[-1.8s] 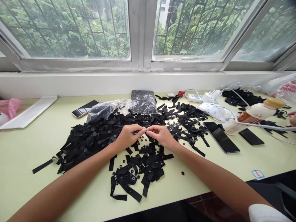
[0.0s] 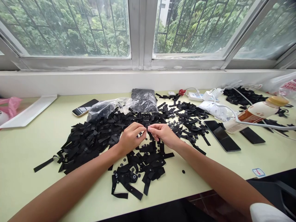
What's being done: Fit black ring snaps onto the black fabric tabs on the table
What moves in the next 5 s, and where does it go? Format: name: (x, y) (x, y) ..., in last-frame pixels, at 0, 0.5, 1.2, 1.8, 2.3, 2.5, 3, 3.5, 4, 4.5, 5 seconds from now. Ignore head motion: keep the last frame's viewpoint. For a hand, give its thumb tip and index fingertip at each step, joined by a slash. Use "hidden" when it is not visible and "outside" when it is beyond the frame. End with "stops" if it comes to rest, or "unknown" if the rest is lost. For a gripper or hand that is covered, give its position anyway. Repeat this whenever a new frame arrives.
black fabric tab: (149, 133) (153, 131) (154, 130) (149, 133) (148, 132) (143, 130) (146, 132) (151, 128) stops
left hand: (145, 132)/(146, 131) (145, 135)/(147, 133) (149, 140)/(151, 142) (145, 130)/(147, 129) (145, 131)/(147, 128) (144, 128)/(146, 129) (147, 127)/(144, 134) (142, 130)/(142, 128) (145, 134)/(146, 133) (143, 133)/(143, 136) (148, 138)/(148, 141)
right hand: (149, 130)/(146, 130) (151, 126)/(150, 127) (152, 126)/(150, 127) (148, 132)/(146, 131) (153, 124)/(149, 130) (151, 126)/(147, 129) (148, 131)/(146, 132) (151, 125)/(151, 126) (152, 125)/(151, 126) (151, 127)/(150, 127) (151, 127)/(150, 128)

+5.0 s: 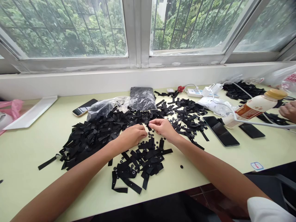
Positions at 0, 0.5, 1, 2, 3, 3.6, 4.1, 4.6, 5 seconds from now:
black fabric tab: (149, 126) (149, 126) (150, 126) (149, 126) (149, 126) (152, 124) (148, 127) (146, 126) (136, 126)
black ring snap: hidden hidden hidden hidden hidden (146, 136) (148, 124) (146, 126) hidden
left hand: (146, 135)/(147, 139) (145, 135)/(143, 138) (143, 144)/(150, 142) (148, 136)/(148, 139) (144, 133)/(149, 133) (146, 135)/(146, 139) (147, 127)/(150, 124) (145, 126)/(148, 125) (135, 124)/(137, 122)
right hand: (149, 125)/(148, 126) (149, 124)/(148, 125) (149, 124)/(148, 125) (149, 124)/(149, 125) (150, 124)/(149, 124) (151, 121)/(151, 122) (149, 126)/(147, 127) (148, 125)/(148, 131) (142, 130)/(140, 131)

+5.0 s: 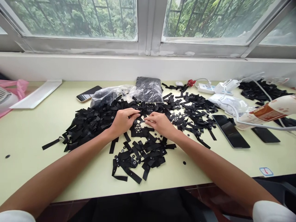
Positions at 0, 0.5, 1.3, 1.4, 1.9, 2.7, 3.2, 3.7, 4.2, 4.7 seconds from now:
black fabric tab: (140, 117) (138, 117) (138, 120) (138, 120) (139, 122) (130, 121) hidden hidden hidden hidden
left hand: (139, 115)/(141, 114) (136, 118)/(138, 116) (138, 120)/(139, 120) (138, 121)/(139, 121) (139, 123)/(140, 123) (133, 116)/(131, 117) (134, 124)/(137, 125) (128, 117)/(131, 112) (124, 115)/(130, 113) (130, 114)/(129, 116)
right hand: (146, 122)/(144, 123) (152, 120)/(150, 127) (140, 118)/(138, 120) (140, 118)/(138, 120) (140, 121)/(139, 121) (144, 118)/(143, 119) (140, 130)/(139, 130) (143, 121)/(143, 121) (146, 116)/(147, 117) (145, 121)/(143, 120)

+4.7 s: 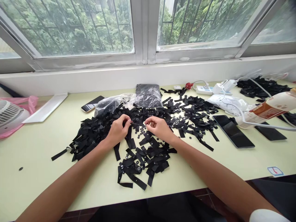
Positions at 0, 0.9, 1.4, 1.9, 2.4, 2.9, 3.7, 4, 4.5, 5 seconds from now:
black fabric tab: (130, 124) (137, 128) (137, 130) (140, 130) (136, 127) (138, 130) (138, 128) (134, 127) (134, 127) (141, 130)
left hand: (131, 121)/(131, 122) (141, 129)/(143, 124) (143, 131)/(143, 131) (142, 132)/(143, 137) (139, 126)/(140, 129) (139, 129)/(138, 132) (140, 131)/(141, 119) (138, 125)/(138, 127) (138, 126)/(139, 126) (142, 134)/(142, 133)
right hand: (146, 126)/(145, 125) (144, 127)/(139, 129) (142, 128)/(144, 130) (143, 128)/(147, 135) (144, 125)/(143, 121) (141, 128)/(148, 131) (145, 129)/(141, 130) (144, 128)/(144, 125) (145, 133)/(145, 132) (143, 129)/(144, 127)

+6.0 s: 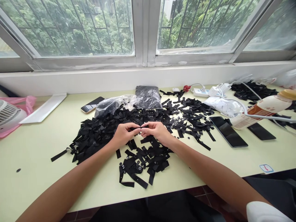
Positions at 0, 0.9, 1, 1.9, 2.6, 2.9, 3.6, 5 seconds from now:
left hand: (141, 129)/(140, 128) (142, 130)/(142, 131) (141, 128)/(140, 129) (139, 126)/(138, 126) (141, 128)/(141, 128) (142, 129)/(141, 130) (142, 130)/(142, 129) (144, 135)/(145, 123)
right hand: (142, 130)/(140, 128) (142, 130)/(142, 131) (144, 128)/(143, 128) (146, 130)/(144, 128) (141, 127)/(140, 129) (143, 126)/(142, 128) (142, 127)/(141, 128) (148, 131)/(143, 132)

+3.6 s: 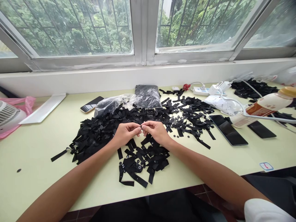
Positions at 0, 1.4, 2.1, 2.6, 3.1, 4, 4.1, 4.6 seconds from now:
black fabric tab: (141, 128) (140, 132) (134, 143) stops
left hand: (142, 129)/(141, 128) (144, 134)/(145, 122) (140, 126)/(138, 132) (137, 125)/(134, 130) (139, 129)/(135, 131) (141, 132)/(140, 134) (140, 131)/(140, 130) (139, 125)/(138, 128)
right hand: (142, 127)/(140, 127) (147, 130)/(143, 131) (147, 128)/(145, 129) (150, 125)/(149, 127) (147, 128)/(147, 127) (144, 129)/(141, 128) (144, 128)/(142, 128) (145, 132)/(145, 129)

